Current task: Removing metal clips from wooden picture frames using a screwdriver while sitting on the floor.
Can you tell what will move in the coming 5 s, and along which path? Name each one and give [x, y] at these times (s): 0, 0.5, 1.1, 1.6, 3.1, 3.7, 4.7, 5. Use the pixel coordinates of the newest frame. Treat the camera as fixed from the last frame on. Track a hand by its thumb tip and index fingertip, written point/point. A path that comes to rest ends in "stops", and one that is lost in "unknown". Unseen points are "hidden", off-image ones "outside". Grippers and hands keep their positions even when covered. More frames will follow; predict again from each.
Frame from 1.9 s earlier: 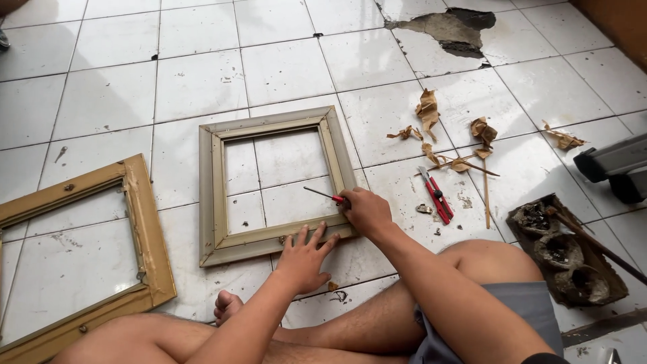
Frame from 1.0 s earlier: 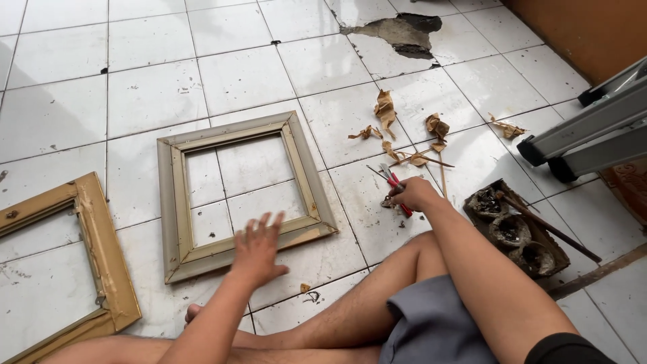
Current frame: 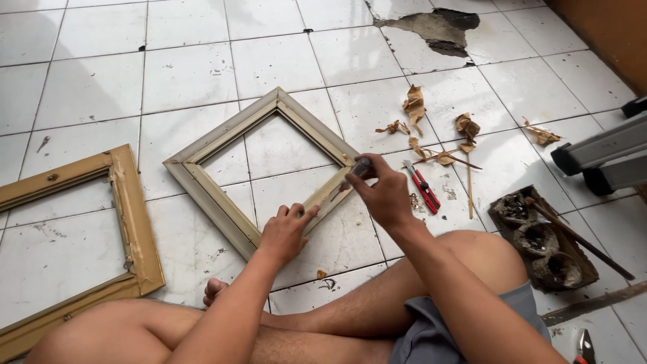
screwdriver with red collar: [345, 185] [323, 190] [325, 196] [323, 196] [324, 196] [321, 198] stops
left hand: [303, 238]/[315, 210] [301, 238]/[304, 214] [299, 240]/[303, 215] [298, 239]/[303, 215] [298, 240]/[305, 215] [292, 206]/[292, 206] [298, 232]/[304, 217] [296, 232]/[304, 216]
right hand: [346, 176]/[356, 159] [323, 181]/[332, 167] [321, 183]/[346, 181] [339, 186]/[327, 195] [324, 184]/[340, 188] [306, 183]/[325, 170] [313, 178]/[339, 180] [324, 190]/[332, 185]

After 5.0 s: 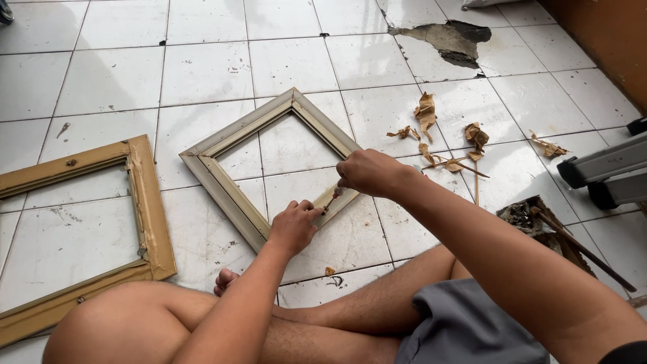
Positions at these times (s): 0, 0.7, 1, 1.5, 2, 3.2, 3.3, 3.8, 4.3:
screwdriver with red collar: [337, 192] [338, 194] [334, 193] [331, 194] [330, 195] [332, 194] [331, 194] [330, 193] [320, 196]
right hand: [344, 186]/[351, 181] [342, 182]/[358, 185] [340, 194]/[337, 190] [326, 181]/[340, 180] [326, 192]/[329, 171] [334, 184]/[346, 180] [336, 187]/[339, 184] [332, 190]/[333, 179] [325, 192]/[296, 190]

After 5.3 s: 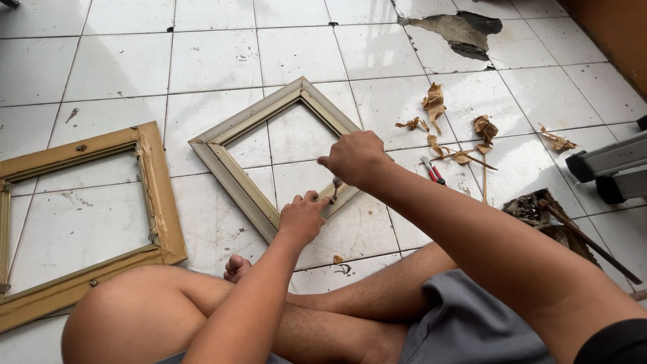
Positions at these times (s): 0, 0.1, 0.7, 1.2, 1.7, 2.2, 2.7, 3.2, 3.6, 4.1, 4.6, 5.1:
right hand: [323, 164]/[351, 168] [325, 173]/[345, 174] [327, 169]/[352, 163] [345, 188]/[347, 178] [334, 167]/[354, 171] [361, 180]/[353, 176] [332, 167]/[347, 168] [341, 177]/[342, 155] [354, 169]/[368, 170] [344, 175]/[360, 169] [357, 172]/[367, 168] [343, 154]/[373, 165]

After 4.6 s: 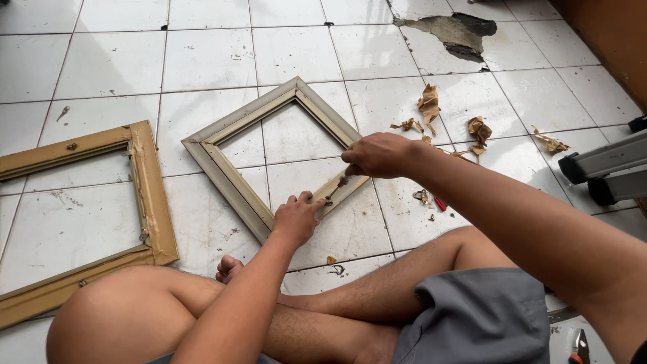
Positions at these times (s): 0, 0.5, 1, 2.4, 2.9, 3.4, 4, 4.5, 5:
right hand: [351, 172]/[361, 169] [337, 154]/[367, 165] [351, 175]/[343, 176] [338, 161]/[354, 167] [351, 176]/[349, 171] [344, 163]/[354, 165] [338, 183]/[331, 139] [343, 175]/[338, 165] [356, 165]/[328, 162]

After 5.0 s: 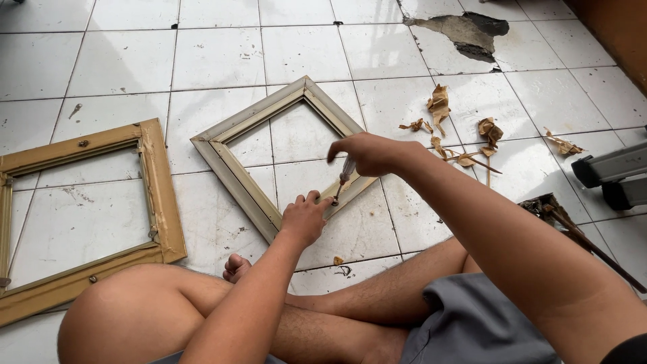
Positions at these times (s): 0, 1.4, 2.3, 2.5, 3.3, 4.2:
screwdriver with red collar: [344, 178] [348, 181] [347, 180] [347, 180] [364, 177] [333, 192]
right hand: [364, 166]/[336, 162] [354, 172]/[347, 160] [358, 171]/[346, 162] [359, 168]/[359, 178] [384, 170]/[369, 160] [334, 203]/[339, 199]

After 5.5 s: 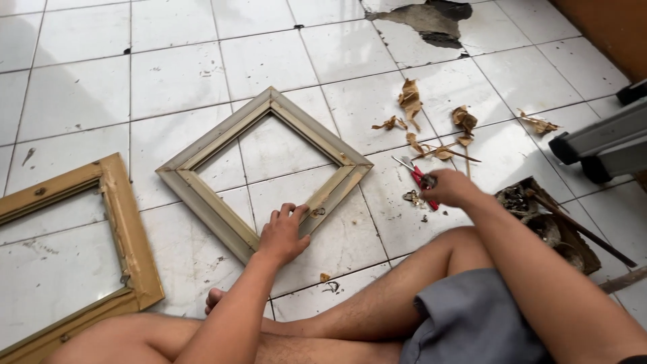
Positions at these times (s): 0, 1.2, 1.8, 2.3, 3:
screwdriver with red collar: [418, 174] [329, 197] [345, 185] [414, 183] [321, 224]
small metal clip: [318, 211] [318, 211] [373, 205] [410, 200] [412, 202]
left hand: [305, 237]/[304, 209] [304, 239]/[296, 206] [305, 239]/[293, 203] [307, 239]/[295, 204] [258, 218]/[245, 215]
right hand: [424, 196]/[427, 191] [330, 211]/[334, 205] [348, 204]/[351, 195] [409, 201]/[418, 193] [311, 235]/[315, 236]

